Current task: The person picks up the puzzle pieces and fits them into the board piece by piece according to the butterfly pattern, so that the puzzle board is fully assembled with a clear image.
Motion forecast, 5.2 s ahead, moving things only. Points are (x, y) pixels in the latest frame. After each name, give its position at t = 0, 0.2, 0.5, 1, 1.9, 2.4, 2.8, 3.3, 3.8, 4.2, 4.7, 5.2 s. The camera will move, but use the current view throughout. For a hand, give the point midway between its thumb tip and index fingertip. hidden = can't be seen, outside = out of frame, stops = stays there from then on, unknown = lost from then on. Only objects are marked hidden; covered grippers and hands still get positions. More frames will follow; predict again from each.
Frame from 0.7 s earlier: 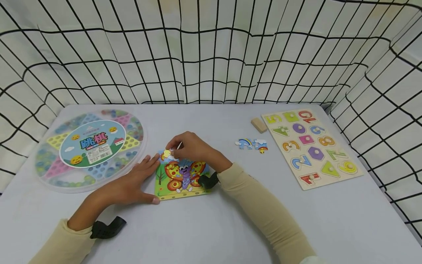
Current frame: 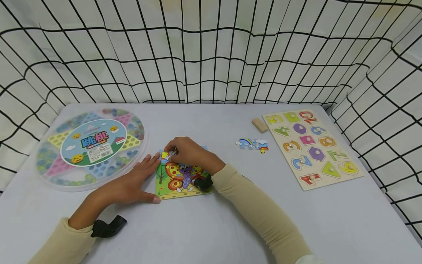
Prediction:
right hand: (160, 155) (159, 157) (159, 157) (160, 157) (169, 148) (194, 139) (212, 137) (228, 134) (239, 136) (238, 140) (236, 141) (237, 137)

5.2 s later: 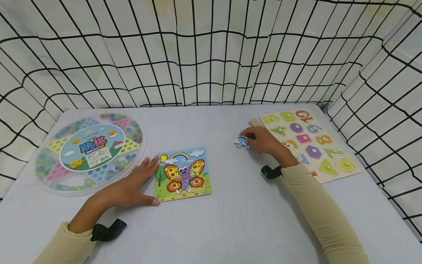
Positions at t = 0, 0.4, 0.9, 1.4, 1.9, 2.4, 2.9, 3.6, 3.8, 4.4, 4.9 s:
rainbow puzzle piece: (241, 142) (233, 141) (215, 141) (198, 145) (188, 152) (179, 159) stops
right hand: (235, 138) (227, 136) (208, 135) (192, 138) (181, 146) (172, 154) (172, 154) (172, 156) stops

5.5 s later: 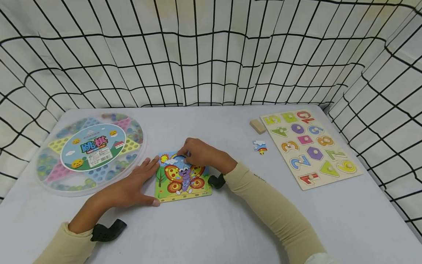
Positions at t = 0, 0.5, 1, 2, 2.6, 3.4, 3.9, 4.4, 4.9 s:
right hand: (173, 158) (174, 156) (188, 145) (233, 139) (247, 142) (251, 144) stops

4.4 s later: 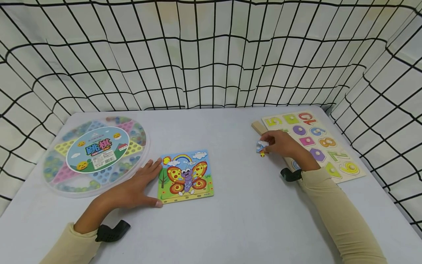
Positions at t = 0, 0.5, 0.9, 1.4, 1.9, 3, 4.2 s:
cloud and wing-tip puzzle piece: (262, 148) (262, 148) (259, 147) (254, 147) (247, 146) (227, 150) (203, 154)
right hand: (254, 145) (255, 143) (253, 144) (247, 142) (239, 141) (217, 142) (193, 149)

